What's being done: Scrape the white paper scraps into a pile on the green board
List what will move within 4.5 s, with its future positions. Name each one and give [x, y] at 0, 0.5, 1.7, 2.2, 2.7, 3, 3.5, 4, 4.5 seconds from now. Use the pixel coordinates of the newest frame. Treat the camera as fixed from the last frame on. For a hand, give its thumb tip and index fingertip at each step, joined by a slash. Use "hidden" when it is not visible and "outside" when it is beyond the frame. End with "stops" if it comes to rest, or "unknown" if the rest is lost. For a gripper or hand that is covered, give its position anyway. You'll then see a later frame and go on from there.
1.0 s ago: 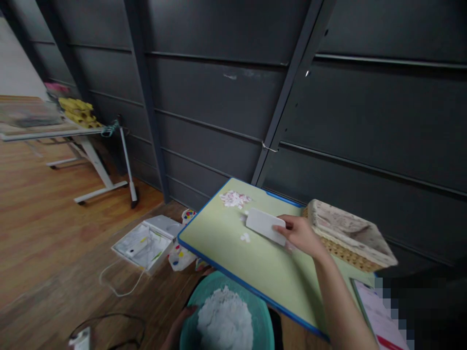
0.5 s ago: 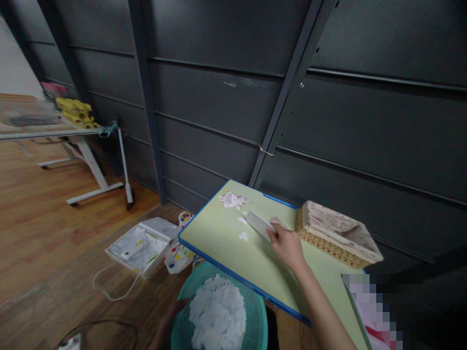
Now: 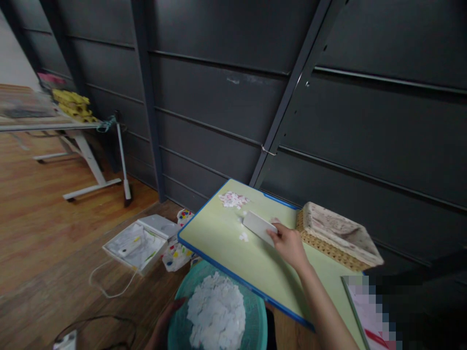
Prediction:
white plastic scraper card: [260, 227] [259, 230] [256, 231] [260, 231] [261, 231] [261, 229] [254, 233] [251, 237] [239, 255]
small clump of white paper scraps: [243, 236] [243, 236] [243, 236] [243, 236] [243, 236] [243, 236] [243, 235] [239, 239] [229, 252]
left hand: [181, 290]/[188, 284] [178, 282]/[184, 275] [177, 288]/[185, 282] [181, 289]/[191, 284] [182, 290]/[192, 286] [182, 290]/[192, 286] [182, 289]/[192, 284] [185, 288]/[193, 282] [186, 288]/[189, 289]
right hand: [270, 230]/[267, 229] [269, 233]/[266, 234] [269, 235]/[265, 235] [273, 236]/[269, 235] [273, 234]/[269, 232] [272, 236]/[267, 234] [267, 241]/[263, 239] [263, 248]/[259, 245] [253, 268]/[245, 263]

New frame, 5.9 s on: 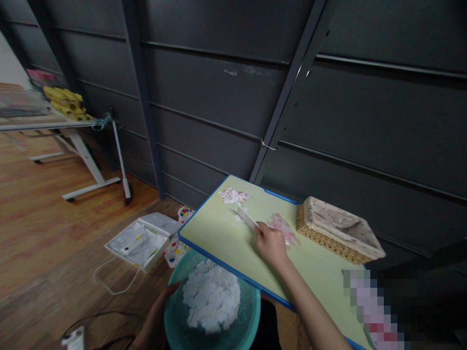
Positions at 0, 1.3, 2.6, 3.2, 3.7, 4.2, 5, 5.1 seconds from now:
white plastic scraper card: [249, 220] [261, 223] [255, 231] [246, 245] [241, 250] [249, 225] [246, 253] [251, 229]
small clump of white paper scraps: [239, 219] [239, 221] [237, 226] [227, 242] [226, 248] hidden hidden hidden
left hand: [180, 284]/[184, 278] [178, 279]/[186, 274] [185, 285]/[191, 281] [183, 284]/[189, 281] [180, 284]/[184, 286] [181, 283]/[184, 288] [181, 285]/[183, 288] [182, 284]/[185, 284]
right hand: [258, 229]/[255, 227] [273, 225]/[272, 227] [267, 237]/[263, 236] [264, 249]/[257, 251] [256, 260]/[248, 256] [260, 233]/[256, 232] [260, 253]/[257, 255] [264, 233]/[260, 230]

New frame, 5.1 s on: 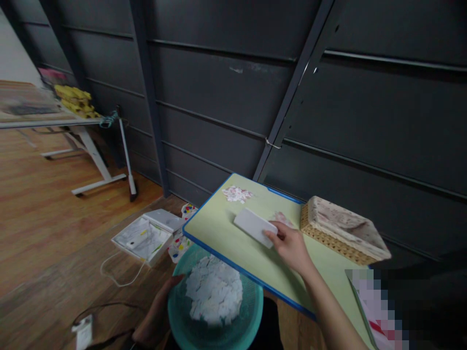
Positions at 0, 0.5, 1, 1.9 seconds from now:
white plastic scraper card: [255, 227] [253, 206] [256, 210] [257, 257]
right hand: [267, 230]/[264, 228] [262, 210]/[260, 207] [268, 216]/[265, 212] [273, 264]/[267, 262]

